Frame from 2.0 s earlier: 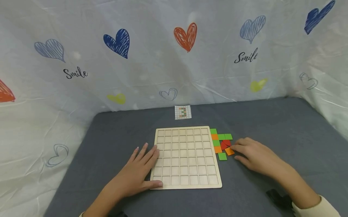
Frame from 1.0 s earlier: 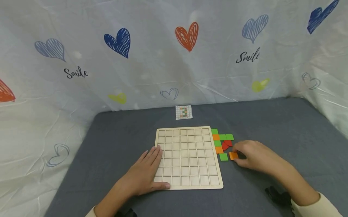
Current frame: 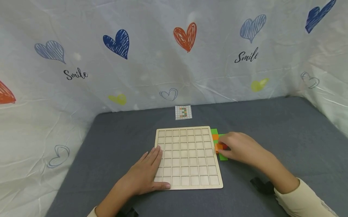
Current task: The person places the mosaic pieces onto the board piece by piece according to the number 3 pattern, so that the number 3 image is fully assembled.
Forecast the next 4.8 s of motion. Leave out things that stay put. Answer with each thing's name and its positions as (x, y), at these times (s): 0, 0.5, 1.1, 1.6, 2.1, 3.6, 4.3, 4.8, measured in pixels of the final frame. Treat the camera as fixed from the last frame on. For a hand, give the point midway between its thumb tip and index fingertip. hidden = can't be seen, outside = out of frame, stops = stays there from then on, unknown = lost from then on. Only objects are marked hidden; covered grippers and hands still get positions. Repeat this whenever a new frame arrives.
orange square tile: (219, 147) (207, 141) (195, 139) (189, 140) (182, 139) (175, 140) stops
right hand: (221, 152) (210, 145) (197, 143) (191, 141) (184, 141) (175, 142) (194, 139) (228, 133)

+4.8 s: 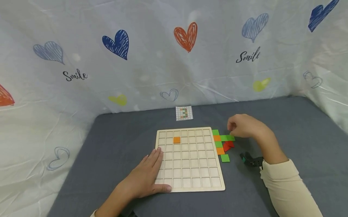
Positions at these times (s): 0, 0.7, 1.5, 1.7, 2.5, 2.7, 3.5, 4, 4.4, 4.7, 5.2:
green square tile: (231, 138) (232, 136) (224, 133) (220, 133) (207, 137) (202, 138) (189, 140) (186, 140) stops
right hand: (229, 134) (238, 137) (227, 134) (223, 134) (207, 138) (203, 140) (190, 142) (187, 141) (185, 142) (184, 142) (200, 142)

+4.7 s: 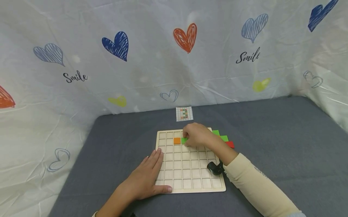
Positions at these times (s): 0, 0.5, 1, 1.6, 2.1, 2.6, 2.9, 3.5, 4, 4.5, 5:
red quarter-circle tile: (227, 148) (227, 148) (227, 148) (228, 146) (229, 146) (225, 140) (218, 139) (206, 138) (197, 139) (192, 140) (192, 140)
right hand: (185, 143) (200, 142) (224, 144) (231, 149) (230, 148) (225, 143) (220, 141) (204, 140) (198, 139) stops

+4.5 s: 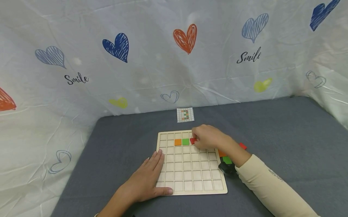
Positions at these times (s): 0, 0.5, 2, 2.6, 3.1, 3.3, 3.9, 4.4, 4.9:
green square tile: hidden hidden (226, 139) (226, 138) (223, 139) (220, 140) (210, 142) (204, 146) (198, 148)
right hand: (197, 142) (198, 143) (224, 141) (224, 139) (222, 140) (220, 142) (211, 144) (206, 147) (204, 149)

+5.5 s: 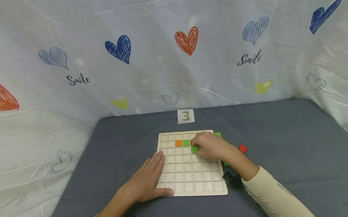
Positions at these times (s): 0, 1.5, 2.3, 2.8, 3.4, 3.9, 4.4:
right hand: (197, 151) (211, 148) (224, 154) (229, 155) stops

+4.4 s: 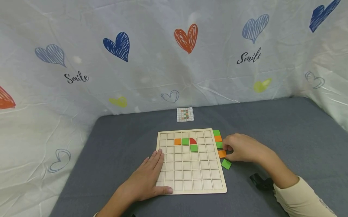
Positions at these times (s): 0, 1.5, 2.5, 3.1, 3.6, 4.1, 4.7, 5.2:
orange square tile: (222, 154) (199, 155) (195, 156) stops
right hand: (228, 155) (206, 155) (206, 156) (227, 162) (229, 164) (233, 163) (232, 163) (229, 161)

